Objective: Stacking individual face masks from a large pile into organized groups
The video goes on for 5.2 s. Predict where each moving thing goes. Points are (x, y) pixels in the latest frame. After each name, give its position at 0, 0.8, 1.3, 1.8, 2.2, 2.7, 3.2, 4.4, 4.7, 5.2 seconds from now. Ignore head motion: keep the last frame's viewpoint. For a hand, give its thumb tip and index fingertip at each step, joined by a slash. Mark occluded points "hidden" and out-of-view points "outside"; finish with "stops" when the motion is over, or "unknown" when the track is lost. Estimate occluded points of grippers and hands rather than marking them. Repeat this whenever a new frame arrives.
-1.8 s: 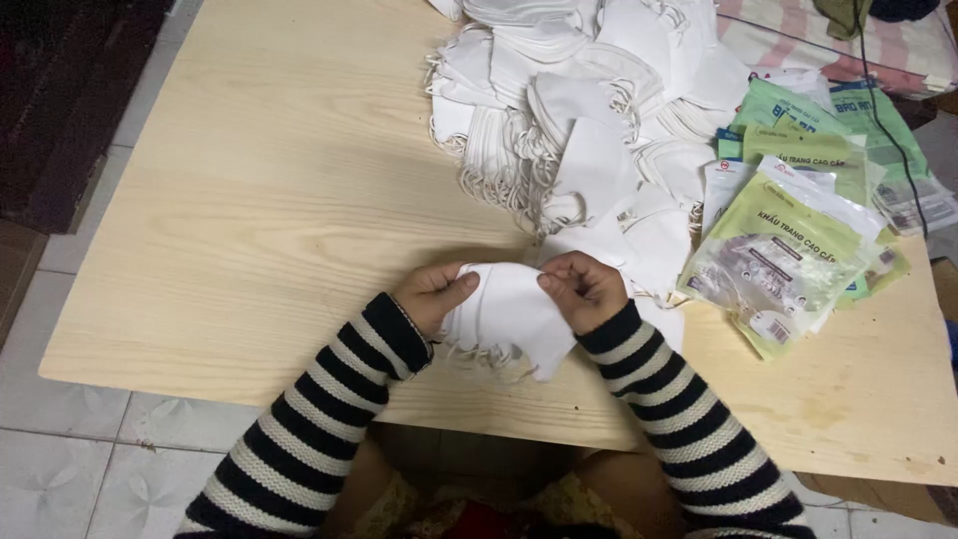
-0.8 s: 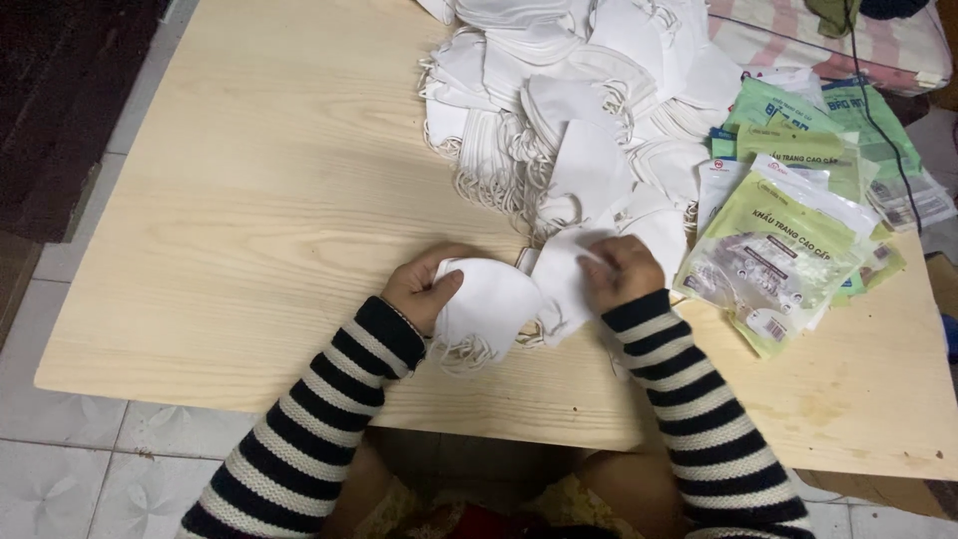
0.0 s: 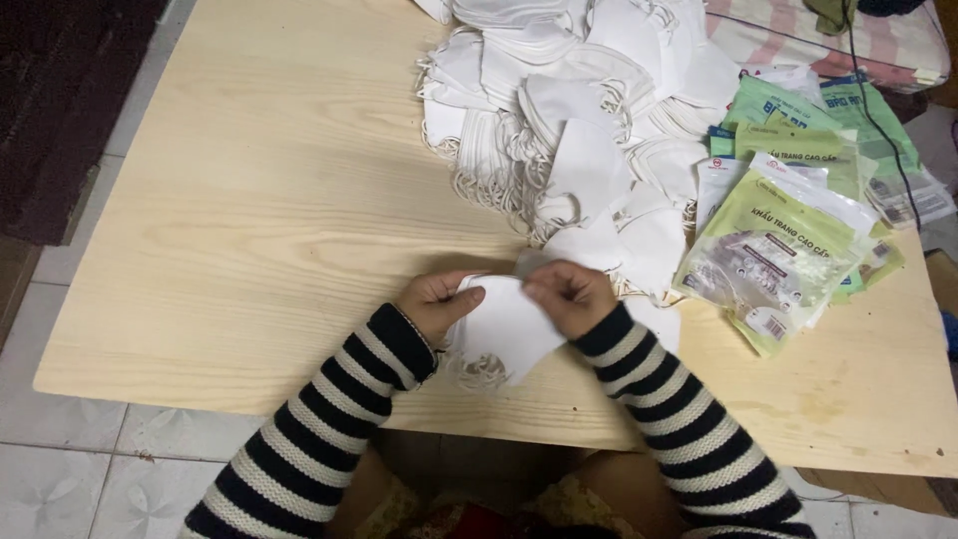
white face mask: (587, 246) (620, 241) (496, 285) hidden hidden hidden hidden hidden hidden hidden
white face mask: (588, 165) (588, 165) (588, 165) (566, 187) (570, 230) (512, 314) hidden hidden hidden hidden
white face mask: hidden hidden hidden (562, 303) (562, 303) (557, 298) (554, 294) (527, 320) (526, 305) (515, 328)
left hand: (485, 293)/(492, 272) (471, 290)/(482, 270) (467, 257)/(476, 263) (485, 278)/(475, 308) (479, 273)/(478, 300) (485, 275)/(490, 296) (455, 279)/(460, 280) (492, 289)/(508, 291) (484, 285)/(498, 291) (485, 286)/(500, 290)
right hand: (523, 287)/(528, 279) (653, 232)/(668, 230) (521, 292)/(527, 282) (576, 216)/(618, 169) (615, 231)/(627, 227) (540, 298)/(545, 293) (551, 292)/(578, 257) (542, 300)/(547, 290) (551, 283)/(555, 272) (525, 305)/(531, 304)

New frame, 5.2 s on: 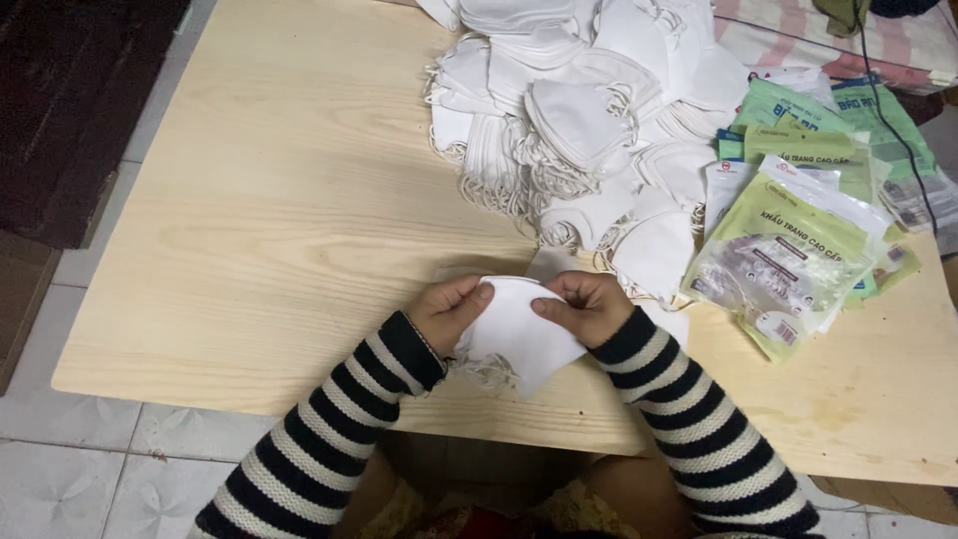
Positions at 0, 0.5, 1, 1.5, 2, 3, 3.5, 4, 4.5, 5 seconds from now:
stack of white face masks: (504, 329) (493, 308) (487, 308) (501, 324) (478, 298) (488, 311) (497, 317) (505, 316) (502, 316) (497, 315)
white face mask: (554, 265) (562, 285) (608, 240) (522, 323) hidden hidden hidden hidden hidden hidden
white face mask: (669, 325) (669, 325) (669, 325) (641, 329) (627, 331) (541, 329) (491, 318) hidden hidden hidden
white face mask: hidden hidden hidden (649, 255) (649, 255) (649, 255) (649, 255) (642, 257) (579, 311) (598, 281)
left hand: (491, 289)/(506, 292) (470, 272)/(475, 265) (465, 273)/(472, 265) (491, 286)/(506, 276) (448, 258)/(460, 247) (485, 278)/(495, 271) (481, 270)/(499, 270) (488, 287)/(495, 279) (483, 286)/(489, 278) (478, 280)/(482, 271)
right hand: (531, 308)/(537, 307) (572, 292)/(592, 260) (646, 239)/(645, 234) (541, 302)/(544, 298) (629, 328)/(622, 296) (585, 305)/(581, 266) (535, 290)/(540, 271) (636, 276)/(639, 246) (578, 300)/(588, 255) (630, 258)/(633, 248)

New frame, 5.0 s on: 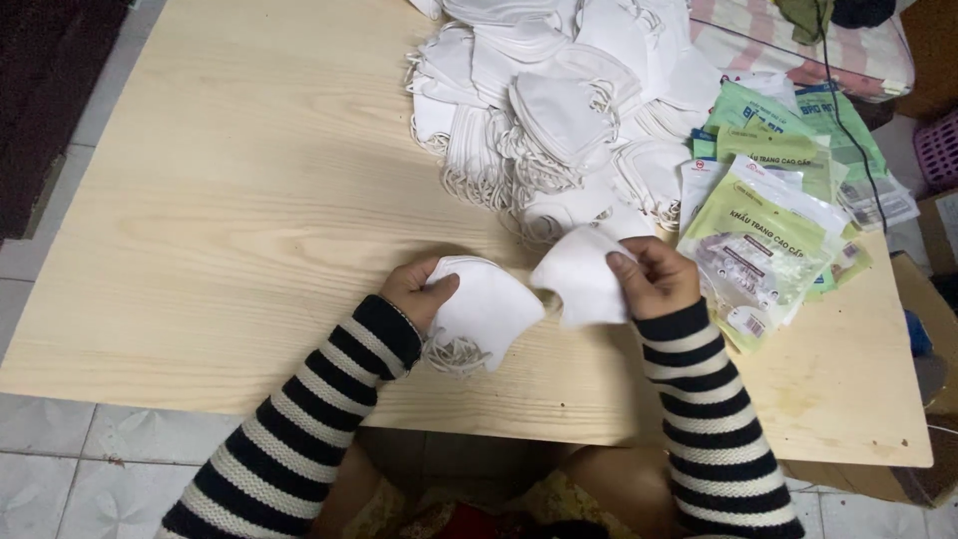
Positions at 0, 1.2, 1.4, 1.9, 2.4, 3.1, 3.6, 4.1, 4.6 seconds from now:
white face mask: hidden (626, 255) (637, 266) (597, 265) (522, 361) hidden hidden hidden hidden
white face mask: hidden hidden hidden hidden (628, 268) (615, 271) (620, 281) (616, 280) (556, 310)
yellow-green plastic mask packet: (763, 250) (789, 262) stops
left hand: (461, 275)/(465, 265) (462, 283)/(467, 264) (453, 281)/(453, 236) (464, 286)/(480, 272) (472, 261)/(491, 277) (464, 282)/(466, 279) (453, 269)/(459, 256) (451, 259)/(464, 258) (481, 281)/(493, 270)
right hand: (613, 253)/(616, 244) (648, 265)/(665, 253) (663, 269)/(677, 254) (658, 292)/(623, 255) (527, 321)/(528, 318) (627, 274)/(651, 242) (655, 270)/(660, 255) (631, 283)/(648, 269) (568, 348)/(563, 284)

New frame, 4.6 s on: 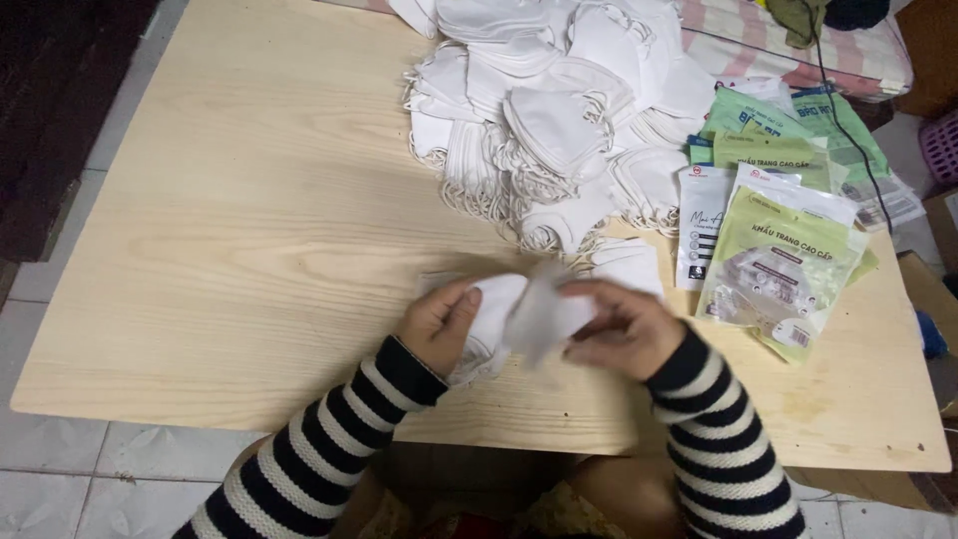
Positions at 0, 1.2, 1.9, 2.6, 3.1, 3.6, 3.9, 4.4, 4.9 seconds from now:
stack of white face masks: (486, 317) (505, 324) (484, 312) (494, 317) (505, 331) (490, 322) (485, 318) (495, 347) (499, 346)
white face mask: (548, 314) (515, 319) hidden hidden hidden hidden hidden hidden hidden
white face mask: hidden hidden (620, 290) (570, 360) (513, 331) hidden hidden hidden hidden
white face mask: hidden hidden hidden (627, 260) (627, 260) (614, 283) (641, 269) (533, 357) (522, 353)
left hand: (476, 288)/(488, 278) (472, 293)/(485, 297) (455, 270)/(471, 275) (478, 287)/(493, 293) (489, 302)/(499, 297) (460, 281)/(473, 279) (457, 278)/(470, 282) (498, 295)/(513, 302) (494, 305)/(509, 304)
right hand: (564, 353)/(558, 289) (604, 264)/(614, 253) (645, 290)/(660, 268) (572, 315)/(578, 301) (549, 284)/(554, 278) (632, 276)/(652, 251) (664, 248)/(683, 238) (537, 326)/(542, 305) (521, 320)/(529, 305)

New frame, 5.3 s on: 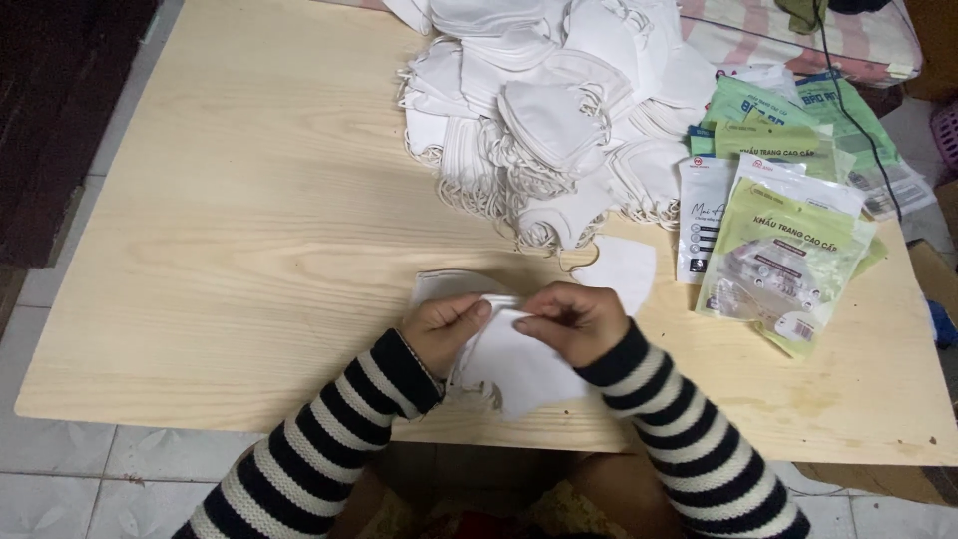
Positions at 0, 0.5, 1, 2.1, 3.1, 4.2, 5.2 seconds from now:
stack of white face masks: (498, 350) (472, 333) (437, 283) (485, 335) (395, 260) (518, 339) (518, 328)
stack of white face masks: (452, 284) hidden hidden hidden (476, 368) (584, 336) (584, 336)
white face mask: (621, 269) (603, 284) (587, 272) (480, 373) hidden hidden hidden
left hand: (488, 304)/(503, 299) (435, 296)/(438, 282) (398, 240)/(402, 223) (485, 293)/(495, 274) (340, 241)/(347, 217) (501, 296)/(516, 282) (502, 306)/(508, 285)
right hand: (515, 327)/(520, 312) (614, 263)/(618, 251) (608, 254)/(614, 234) (494, 312)/(499, 247) (503, 351)/(500, 282) (524, 336)/(542, 325) (637, 274)/(649, 257)

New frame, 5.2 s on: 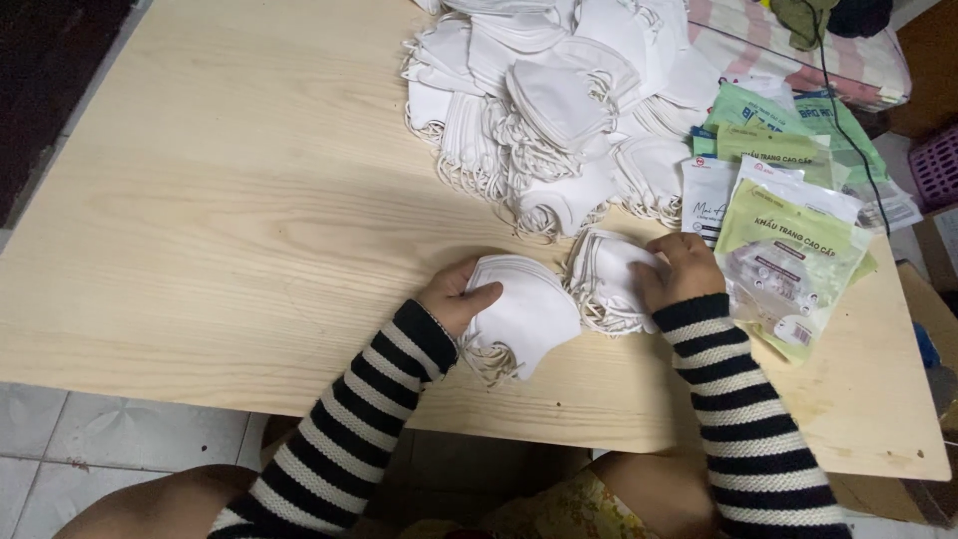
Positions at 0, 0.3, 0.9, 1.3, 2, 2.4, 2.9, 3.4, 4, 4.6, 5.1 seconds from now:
stack of white face masks: (516, 310) (512, 309) (504, 310) (517, 318) (520, 320) (525, 319) (527, 309) (500, 300) (524, 309) (521, 307) (510, 306)
white face mask: (620, 274) (617, 298) (565, 337) (540, 321) hidden hidden hidden hidden hidden hidden hidden
white face mask: hidden hidden hidden hidden hidden hidden (616, 273) (568, 317) (533, 314) hidden hidden
white face mask: hidden hidden hidden hidden hidden hidden hidden hidden hidden (614, 272) (609, 298)
left hand: (502, 286)/(509, 266) (499, 277)/(505, 259) (497, 270)/(508, 262) (500, 270)/(514, 264) (506, 276)/(518, 263) (521, 302)/(526, 274) (505, 290)/(528, 273) (509, 275)/(515, 269) (498, 277)/(502, 284) (495, 272)/(499, 280) (488, 268)/(495, 277)
right hand: (639, 267)/(651, 250) (639, 274)/(658, 250) (576, 305)/(579, 284) (552, 293)/(558, 276) (552, 300)/(559, 286) (537, 295)/(545, 284) (608, 280)/(637, 243) (578, 294)/(587, 277) (612, 268)/(644, 231) (636, 260)/(638, 241) (635, 259)/(640, 244)

